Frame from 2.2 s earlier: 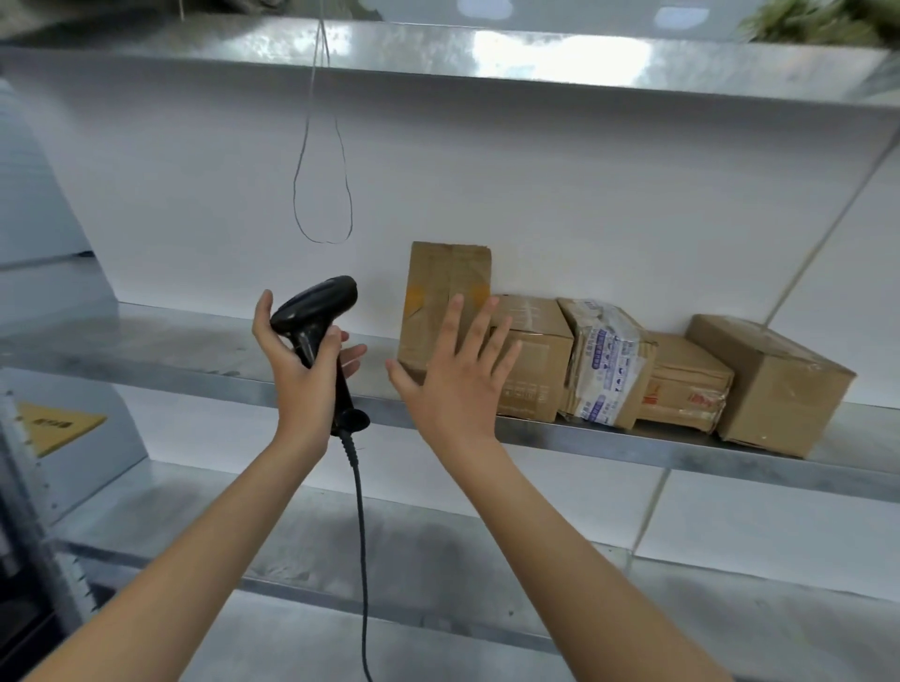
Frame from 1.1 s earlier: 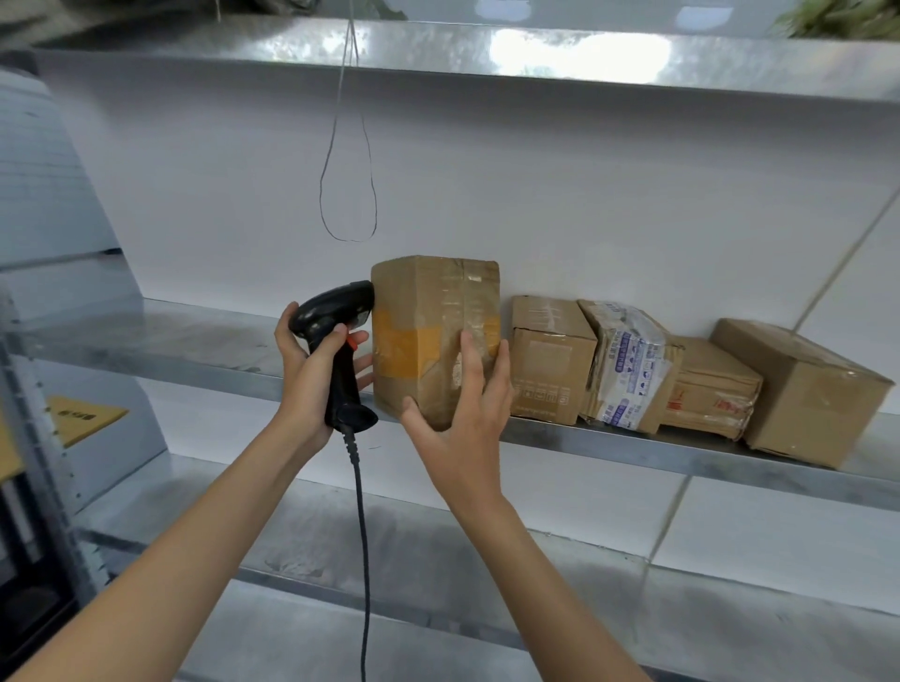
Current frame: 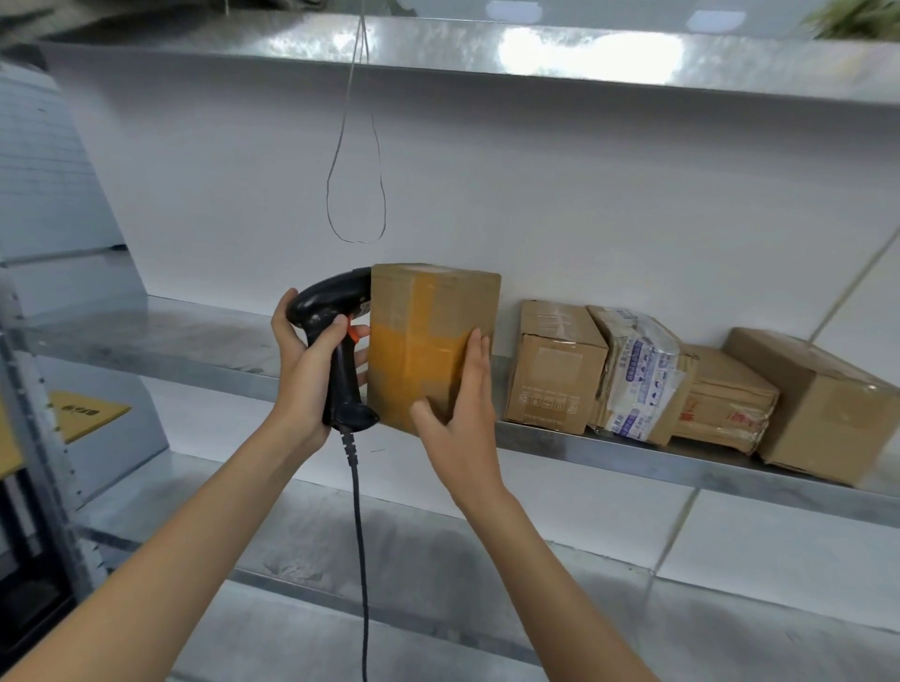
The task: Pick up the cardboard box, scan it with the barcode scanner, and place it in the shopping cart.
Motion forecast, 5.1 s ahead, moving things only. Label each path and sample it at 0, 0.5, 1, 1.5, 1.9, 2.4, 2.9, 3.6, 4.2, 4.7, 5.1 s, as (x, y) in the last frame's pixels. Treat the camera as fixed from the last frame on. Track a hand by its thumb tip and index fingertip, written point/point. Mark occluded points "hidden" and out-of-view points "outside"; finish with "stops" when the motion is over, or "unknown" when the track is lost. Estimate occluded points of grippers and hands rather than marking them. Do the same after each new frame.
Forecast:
black barcode scanner: (336, 326) (350, 342) (328, 435) (427, 611) (485, 645) (501, 659) (564, 668) outside outside outside outside
cardboard box with orange tape: (432, 346) (448, 341) (473, 480) (553, 624) (577, 662) (600, 673) outside outside hidden outside outside
left hand: (338, 314)/(300, 285) (359, 331)/(313, 291) (343, 433)/(302, 365) (448, 617)/(417, 539) (504, 665)/(468, 574) (526, 676)/(492, 591) outside/(545, 592) outside outside outside outside
right hand: (413, 390)/(476, 325) (386, 383)/(467, 316) (469, 524)/(535, 438) (562, 663)/(614, 589) outside/(629, 624) outside/(651, 637) outside/(737, 650) outside unknown

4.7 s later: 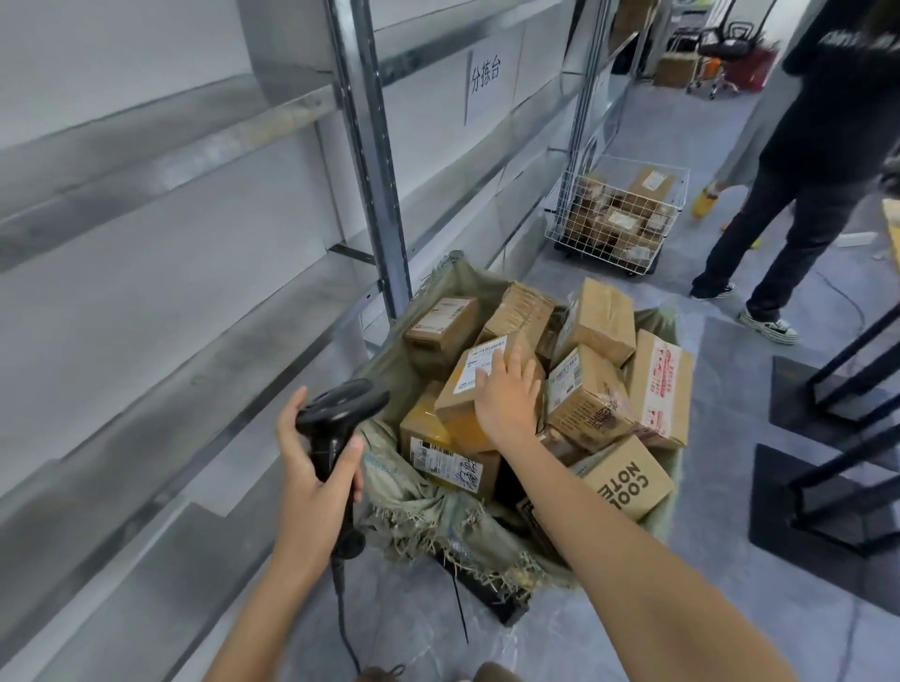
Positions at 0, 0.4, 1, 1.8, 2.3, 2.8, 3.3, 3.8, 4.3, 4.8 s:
black barcode scanner: (336, 436) (180, 454) hidden hidden hidden hidden hidden hidden hidden hidden
left hand: (356, 440)/(313, 385) (215, 453)/(140, 407) unknown
right hand: (485, 368)/(503, 348) (307, 359)/(327, 309) outside unknown

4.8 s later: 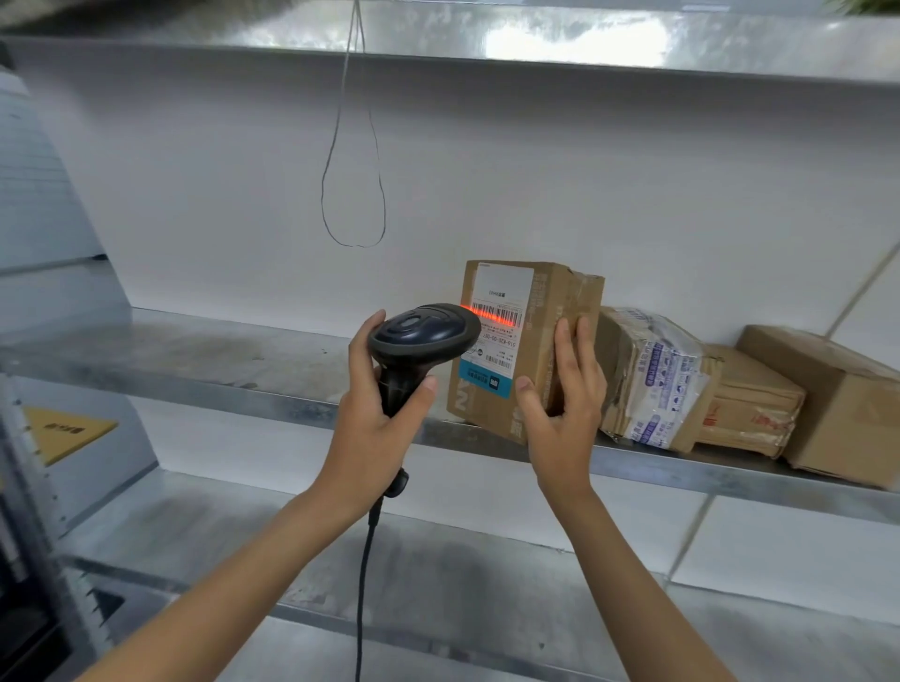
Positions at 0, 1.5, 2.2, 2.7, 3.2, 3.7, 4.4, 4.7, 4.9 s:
black barcode scanner: (413, 366) (868, 528) outside outside outside outside (735, 615) (569, 534) (513, 450)
cardboard box with blue sticker: (526, 352) outside hidden outside outside outside outside outside hidden
left hand: (429, 379)/(387, 310) outside/(849, 481) outside outside outside outside (756, 634)/(721, 558) (578, 550)/(561, 482) (524, 466)/(500, 404)
right hand: (527, 378)/(568, 320) outside unknown

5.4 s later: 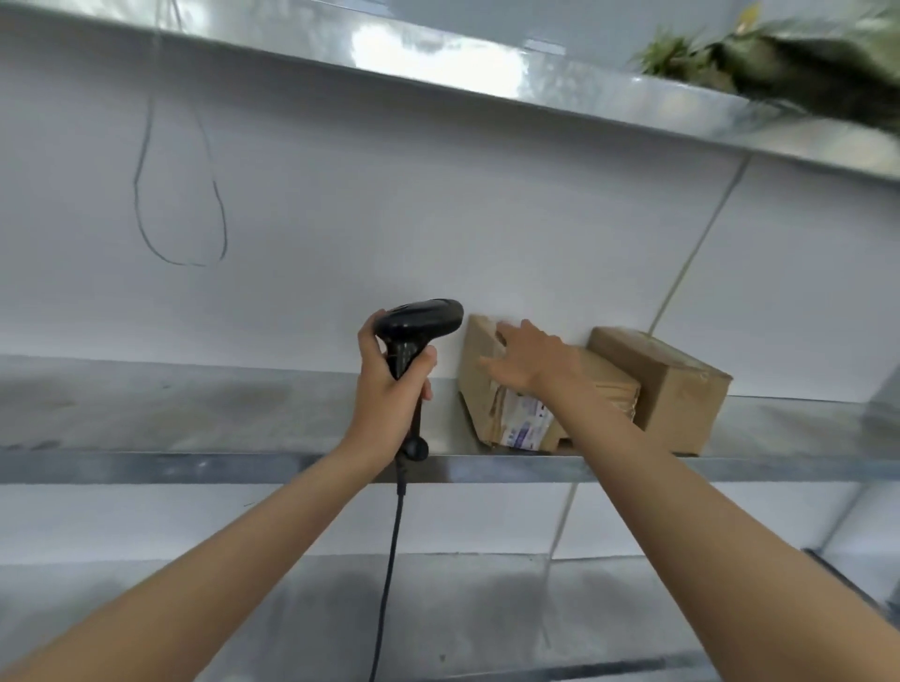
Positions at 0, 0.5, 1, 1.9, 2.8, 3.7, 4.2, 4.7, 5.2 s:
black barcode scanner: (412, 349) (357, 337) (352, 345) (334, 343) (336, 355) (307, 393) (343, 403) (347, 404) (317, 409)
cardboard box with white and purple tape: (512, 387) (442, 341) (443, 356) (429, 359) (427, 372) (431, 380) (441, 380) (444, 379) (440, 386)
left hand: (427, 349)/(396, 311) (369, 322)/(339, 311) (363, 337)/(334, 314) (346, 333)/(330, 314) (344, 341)/(322, 323) (333, 406)/(276, 336) (370, 431)/(315, 349) (370, 431)/(320, 352) (347, 424)/(284, 358)
right hand: (475, 356)/(499, 331) (445, 369)/(478, 313) (376, 386)/(495, 324) (418, 363)/(476, 305) (412, 388)/(469, 320) (409, 404)/(487, 332) (412, 407)/(490, 340) (412, 406)/(492, 341) (410, 413)/(489, 353)

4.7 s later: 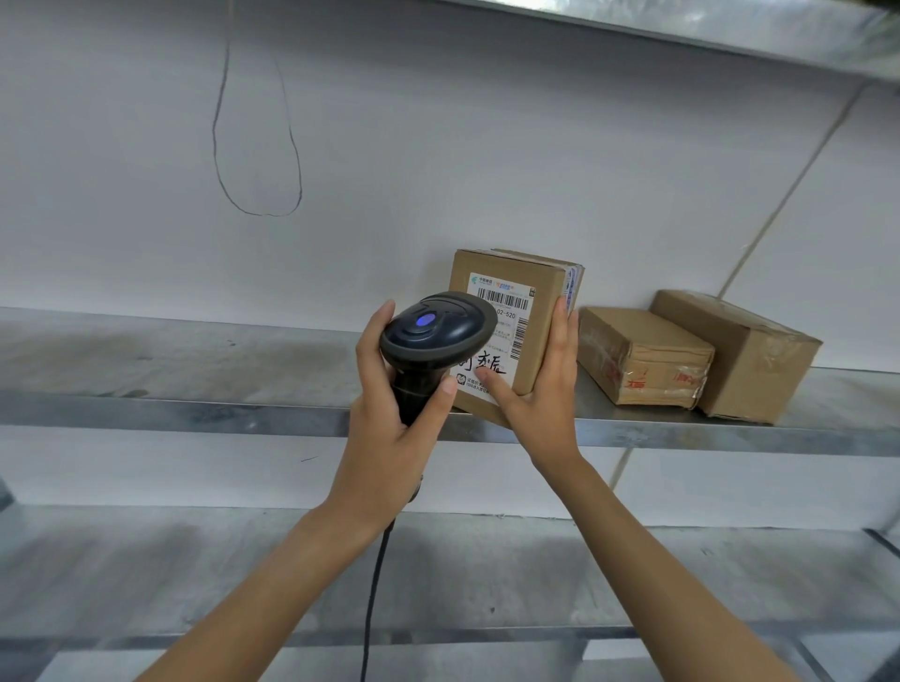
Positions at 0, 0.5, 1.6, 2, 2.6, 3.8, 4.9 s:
black barcode scanner: (429, 354) (396, 360) outside outside outside outside outside
cardboard box with white and purple tape: (513, 336) (511, 345) outside outside outside outside outside
left hand: (452, 382)/(402, 301) (425, 376)/(363, 308) outside/(851, 628) outside outside outside outside/(733, 630)
right hand: (479, 363)/(563, 297) (478, 370)/(563, 309) outside unknown

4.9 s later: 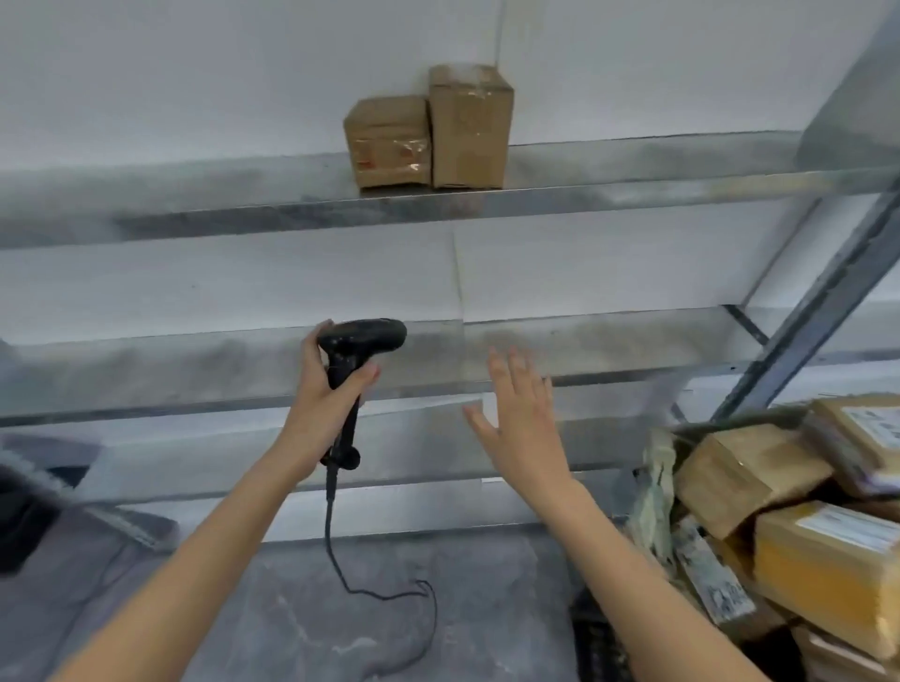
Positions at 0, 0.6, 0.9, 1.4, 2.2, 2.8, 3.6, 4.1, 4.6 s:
black barcode scanner: (352, 366) (200, 183) (231, 105) (244, 132) (233, 157) (117, 215) (168, 365) (169, 366) (149, 354)
small cardboard box with red print: (388, 142) (388, 142) (388, 142) (379, 137) (280, 123) (197, 202) (250, 346) (250, 342) (248, 331)
left hand: (378, 362)/(340, 321) (217, 178)/(173, 138) (242, 94)/(209, 65) (250, 120)/(228, 103) (226, 129)/(236, 139) (113, 199)/(110, 186) (172, 358)/(171, 345) (171, 358)/(175, 345) (147, 342)/(152, 331)
right hand: (468, 396)/(495, 343) (297, 229)/(315, 165) (305, 145)/(335, 82) (343, 130)/(378, 119) (260, 169)/(278, 119) (199, 249)/(223, 162) (232, 362)/(298, 315) (259, 344)/(288, 312) (239, 374)/(280, 309)

